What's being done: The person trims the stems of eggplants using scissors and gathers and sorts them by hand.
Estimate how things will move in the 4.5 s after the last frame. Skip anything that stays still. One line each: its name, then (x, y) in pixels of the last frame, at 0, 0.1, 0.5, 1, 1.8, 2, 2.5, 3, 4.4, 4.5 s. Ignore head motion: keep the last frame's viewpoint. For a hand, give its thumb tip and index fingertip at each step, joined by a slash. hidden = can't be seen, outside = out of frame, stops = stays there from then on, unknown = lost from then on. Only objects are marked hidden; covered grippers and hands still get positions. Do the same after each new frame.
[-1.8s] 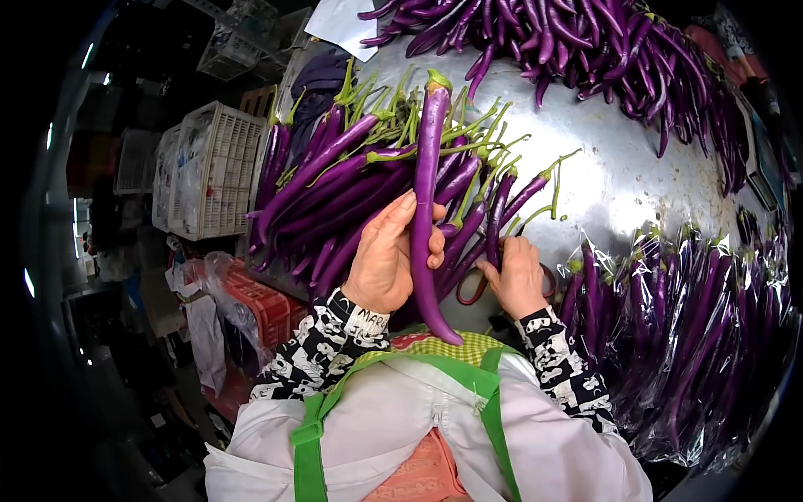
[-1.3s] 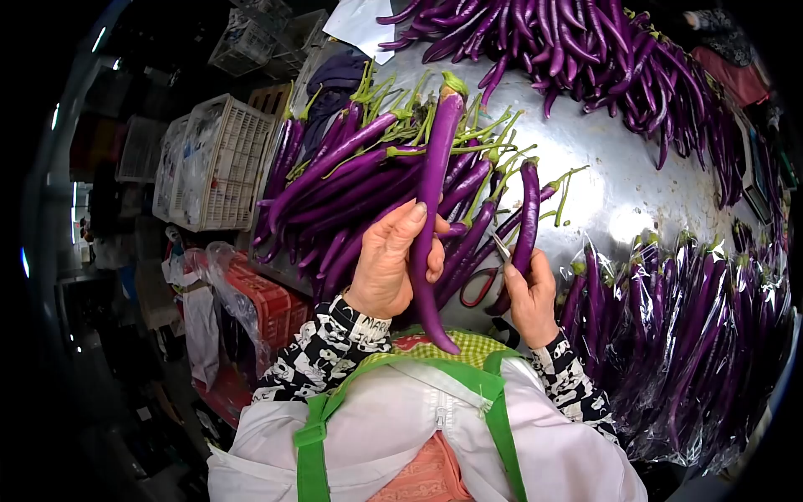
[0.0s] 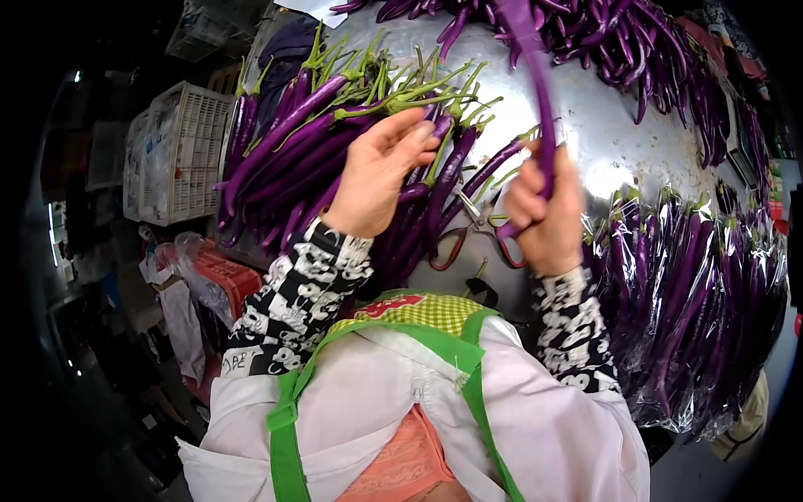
red and black scissors: (478, 226) (478, 226) (478, 226) (487, 232) (518, 257) (513, 266) stops
long straight purple eggplant: (540, 82) (642, 58) (678, 35) hidden hidden hidden hidden hidden hidden hidden
slim dark curved eggplant: (542, 188) (583, 160) hidden hidden hidden hidden hidden hidden hidden hidden
curved purple eggplant: (444, 186) (444, 186) (444, 186) (433, 190) (390, 243) (384, 268) (408, 262) hidden hidden hidden
slender purple eggplant: hidden hidden hidden hidden hidden hidden (196, 209) (221, 141) (227, 172) (227, 172)
bunch of purple eggplants: hidden hidden hidden hidden hidden hidden (282, 157) (282, 157) (300, 181) (299, 190)
left hand: (423, 129)/(425, 113) (398, 155)/(400, 136) (422, 227)/(407, 204) (435, 207)/(426, 187) (367, 253)/(406, 232) (359, 272)/(403, 251) (394, 316)/(407, 305) (230, 160)/(230, 146) (302, 202)/(320, 181) (303, 211)/(322, 187)
right hand: (563, 147)/(530, 145) (612, 105)/(601, 108) (684, 28)/(688, 29) (480, 238)/(504, 207) (500, 272)/(515, 249) (455, 261)/(461, 228) (397, 277)/(399, 234) (438, 260)/(440, 247) (506, 272)/(523, 255) (502, 273)/(521, 256)

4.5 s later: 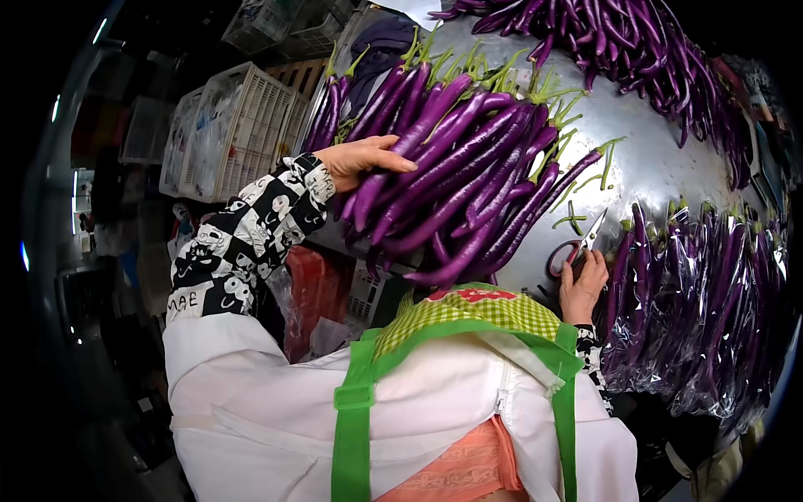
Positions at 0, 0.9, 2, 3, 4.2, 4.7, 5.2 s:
red and black scissors: (583, 247) (585, 247) (597, 252) (581, 243) (561, 241) (533, 243) (560, 238)
bunch of purple eggplants: (404, 148) (427, 144) (392, 112) (270, 97) (359, 113) (272, 210) (336, 195)
left hand: (410, 165)/(421, 154) (429, 202)/(429, 164) (384, 180)/(390, 142) (276, 176)/(275, 138) (375, 166)/(368, 136) (292, 279)/(283, 241) (331, 280)/(328, 240)
right hand: (567, 267)/(584, 250) (567, 273)/(597, 249) (568, 274)/(577, 248) (554, 264)/(549, 236) (535, 261)/(532, 233) (513, 259)/(505, 235) (529, 244)/(517, 214)

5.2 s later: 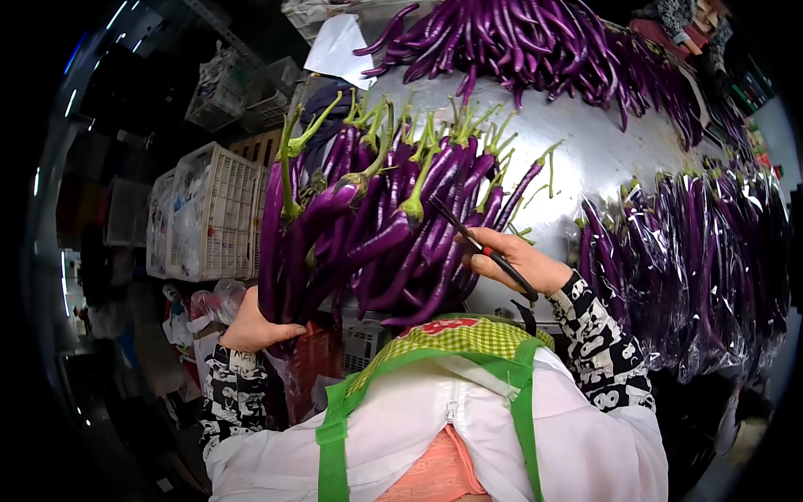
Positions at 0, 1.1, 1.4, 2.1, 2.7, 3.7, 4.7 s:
red and black scissors: (487, 251) (517, 255) (527, 261) (507, 270) (526, 252) (441, 234) (559, 239)
bunch of purple eggplants: (299, 257) (382, 233) (377, 226) (384, 227) (366, 228) (337, 206) (325, 175)
left hand: (306, 330)/(299, 297) (345, 294)/(360, 254) (341, 281)/(351, 244) (345, 266)/(354, 227) (328, 224)/(331, 188) (322, 198)/(340, 161) (342, 246)/(347, 210)
right hand: (470, 264)/(459, 241) (521, 264)/(499, 256) (512, 275)/(513, 266) (485, 279)/(493, 255) (512, 262)/(506, 255) (419, 236)/(436, 260) (481, 240)/(511, 192)

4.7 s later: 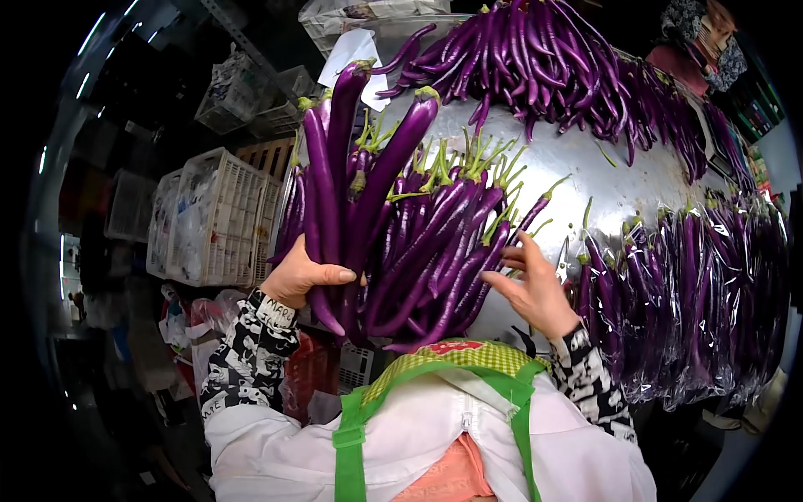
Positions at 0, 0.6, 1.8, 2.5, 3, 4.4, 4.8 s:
bunch of purple eggplants: (341, 207) (426, 214) (455, 178) (636, 85) (633, 93) hidden hidden
left hand: (355, 279)/(360, 242) (431, 261)/(434, 231) (445, 186)/(434, 144) (435, 143)/(428, 125) (390, 236)/(376, 215) (370, 230)/(364, 228) (411, 254)/(392, 229)
right hand: (487, 277)/(518, 231) (413, 228)/(424, 208) (433, 242)/(429, 191) (638, 79)/(620, 75) (633, 73)/(643, 82) (444, 252)/(450, 241) (425, 260)/(428, 252)

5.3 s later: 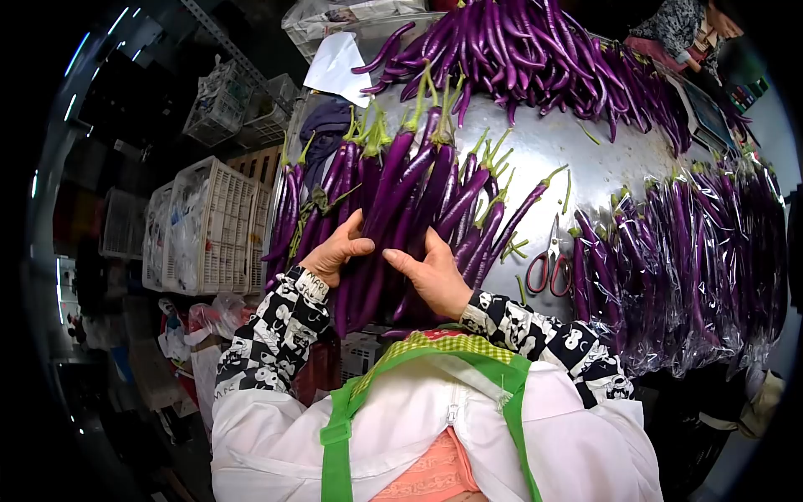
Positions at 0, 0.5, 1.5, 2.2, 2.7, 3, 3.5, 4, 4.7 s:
red and black scissors: (553, 255) (553, 255) (553, 255) (541, 270) (534, 281) (508, 266) (493, 273) (476, 254) (446, 268)
bunch of purple eggplants: (395, 220) (375, 225) (366, 223) (308, 189) (328, 244) (339, 260) (338, 261) (353, 262) (357, 259)
left hand: (377, 242)/(380, 211) (362, 230)/(381, 215) (352, 225)/(388, 212) (304, 204)/(337, 184) (313, 311)/(326, 260) (315, 327)/(335, 270) (310, 329)/(334, 275) (322, 333)/(346, 289) (335, 323)/(357, 277)
right hand: (389, 249)/(397, 223) (390, 239)/(391, 221) (426, 214)/(445, 227) (548, 290)/(569, 260) (522, 306)/(520, 276) (498, 284)/(496, 249) (484, 286)/(489, 279) (464, 256)/(465, 267) (427, 274)/(450, 282)

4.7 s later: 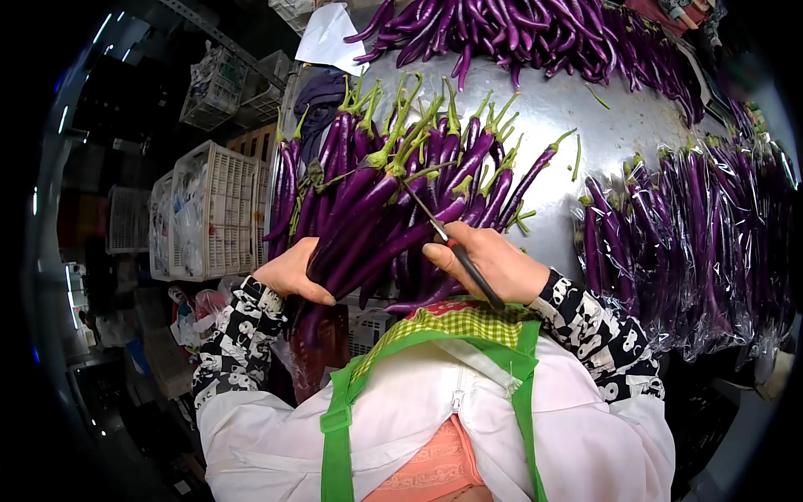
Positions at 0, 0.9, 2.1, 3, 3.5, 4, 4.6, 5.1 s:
red and black scissors: (449, 242) (462, 230) (444, 239) (564, 238) (556, 241) (548, 245) stops
bunch of purple eggplants: (355, 236) (361, 239) (314, 214) (290, 166) (367, 147) (449, 120) (483, 104) (510, 92)
left hand: (335, 305)/(356, 255) (336, 302)/(354, 247) (291, 218)/(302, 185) (301, 217)/(300, 174) (355, 134)/(402, 122) (451, 80)/(458, 90) (467, 74)/(488, 83) (495, 54)/(518, 75)
right hand: (428, 251)/(453, 258) (441, 249)/(463, 229) (441, 218)/(434, 262) (549, 249)/(565, 244) (420, 161)/(446, 132) (444, 134)/(437, 137) (479, 123)/(472, 109) (498, 121)/(496, 107)

